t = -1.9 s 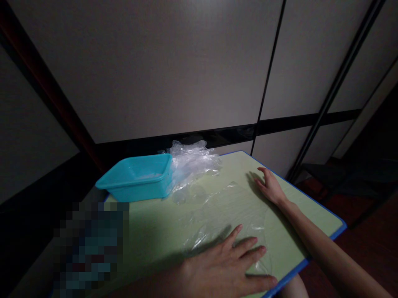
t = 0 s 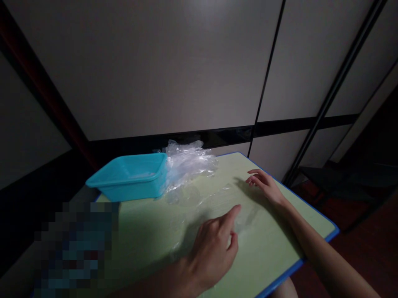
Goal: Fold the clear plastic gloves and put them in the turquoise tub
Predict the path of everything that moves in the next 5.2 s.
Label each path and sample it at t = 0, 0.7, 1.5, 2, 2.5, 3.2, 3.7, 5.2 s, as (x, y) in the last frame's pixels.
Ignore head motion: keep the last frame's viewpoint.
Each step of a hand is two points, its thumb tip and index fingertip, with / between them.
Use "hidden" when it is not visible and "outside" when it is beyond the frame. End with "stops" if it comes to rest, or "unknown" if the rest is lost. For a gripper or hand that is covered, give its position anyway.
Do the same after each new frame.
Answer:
clear plastic glove: (218, 220) (220, 229) (211, 222) (210, 221) (213, 226) (210, 238) (212, 240) (213, 241)
left hand: (230, 235)/(241, 207) (210, 243)/(216, 207) (242, 283)/(236, 231) (241, 288)/(236, 233) outside/(237, 247) (192, 198)/(197, 193) (190, 194)/(194, 197) (209, 252)/(208, 221)
right hand: (251, 176)/(248, 174) (246, 189)/(244, 195) (247, 262)/(231, 219) (258, 224)/(247, 199) (267, 254)/(257, 217) (223, 200)/(216, 193) (233, 190)/(229, 189) (221, 180)/(218, 182)

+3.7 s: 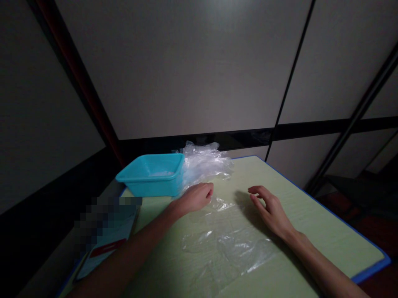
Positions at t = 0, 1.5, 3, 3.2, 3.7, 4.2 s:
clear plastic glove: (228, 245) (228, 245) (230, 244) (230, 246) (231, 246) (236, 243)
left hand: (206, 195)/(210, 198) (226, 258)/(225, 225) (227, 246)/(215, 216) stops
right hand: (252, 195)/(247, 194) (239, 184)/(235, 185) (249, 176)/(248, 178) (243, 186)/(238, 186) (245, 198)/(239, 196) (280, 189)/(275, 189)

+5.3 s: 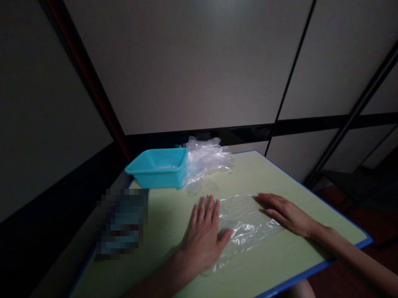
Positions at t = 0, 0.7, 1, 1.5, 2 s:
clear plastic glove: (238, 226) (232, 224) (230, 223) (234, 243) (226, 239)
left hand: (231, 230)/(218, 202) (214, 222)/(206, 199) (210, 217)/(209, 197) (230, 238)/(236, 230) (264, 290)/(267, 284)
right hand: (267, 213)/(256, 199) (268, 214)/(255, 198) (277, 228)/(262, 212) outside/(258, 259) (222, 210)/(213, 204)

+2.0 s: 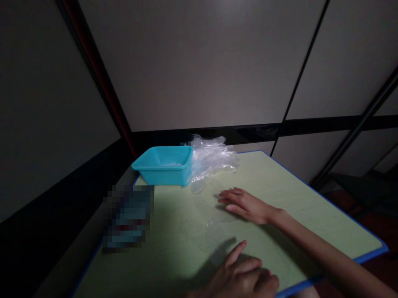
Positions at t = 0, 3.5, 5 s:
clear plastic glove: (231, 238) (262, 222) (257, 226)
left hand: (270, 292)/(272, 286) (244, 217)/(255, 216) (231, 175)/(249, 192)
right hand: (227, 209)/(218, 203) (271, 155)/(267, 165) (288, 274)/(291, 289)

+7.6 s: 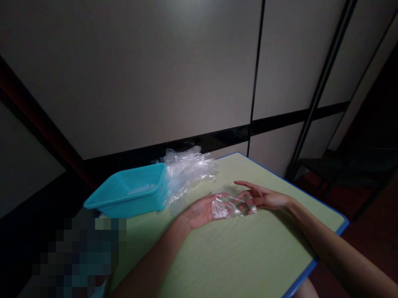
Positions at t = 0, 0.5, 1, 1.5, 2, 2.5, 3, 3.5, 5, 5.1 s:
left hand: (218, 196)/(229, 196) (220, 198)/(227, 193) (219, 194)/(211, 179) (218, 202)/(220, 191) (225, 210)/(228, 192) (249, 236)/(241, 207) (243, 236)/(236, 208) (238, 232)/(233, 209) (224, 226)/(225, 217) (220, 222)/(224, 218)
right hand: (250, 204)/(235, 184) (244, 199)/(235, 185) (243, 196)/(236, 184) (240, 194)/(237, 184) (248, 194)/(242, 190) (256, 232)/(242, 211) (262, 211)/(254, 199) (253, 203)/(244, 190) (255, 209)/(249, 212) (254, 209)/(246, 208)

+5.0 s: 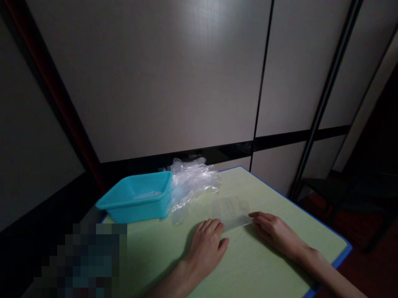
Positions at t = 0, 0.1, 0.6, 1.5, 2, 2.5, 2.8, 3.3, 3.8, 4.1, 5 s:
clear plastic glove: (231, 213) (230, 213) (231, 214) (229, 247) (229, 246) (225, 249) (224, 248) (226, 249) (227, 250) (227, 250) (219, 231)
left hand: (224, 238)/(226, 230) (221, 234)/(225, 231) (214, 205)/(215, 212) (232, 212)/(232, 212) (215, 242)/(214, 220) (212, 255)/(209, 224) (210, 256)/(207, 224) (212, 240)/(215, 228) (214, 241)/(216, 231) (214, 240)/(216, 231) (200, 234)/(201, 228)
right hand: (256, 224)/(249, 226) (255, 223)/(247, 222) (250, 211)/(250, 218) (257, 246)/(264, 254) (234, 229)/(226, 209) (232, 239)/(225, 213) (231, 238)/(225, 212) (264, 251)/(259, 254) (265, 256)/(257, 261) (258, 248)/(243, 243) (237, 224)/(240, 230)

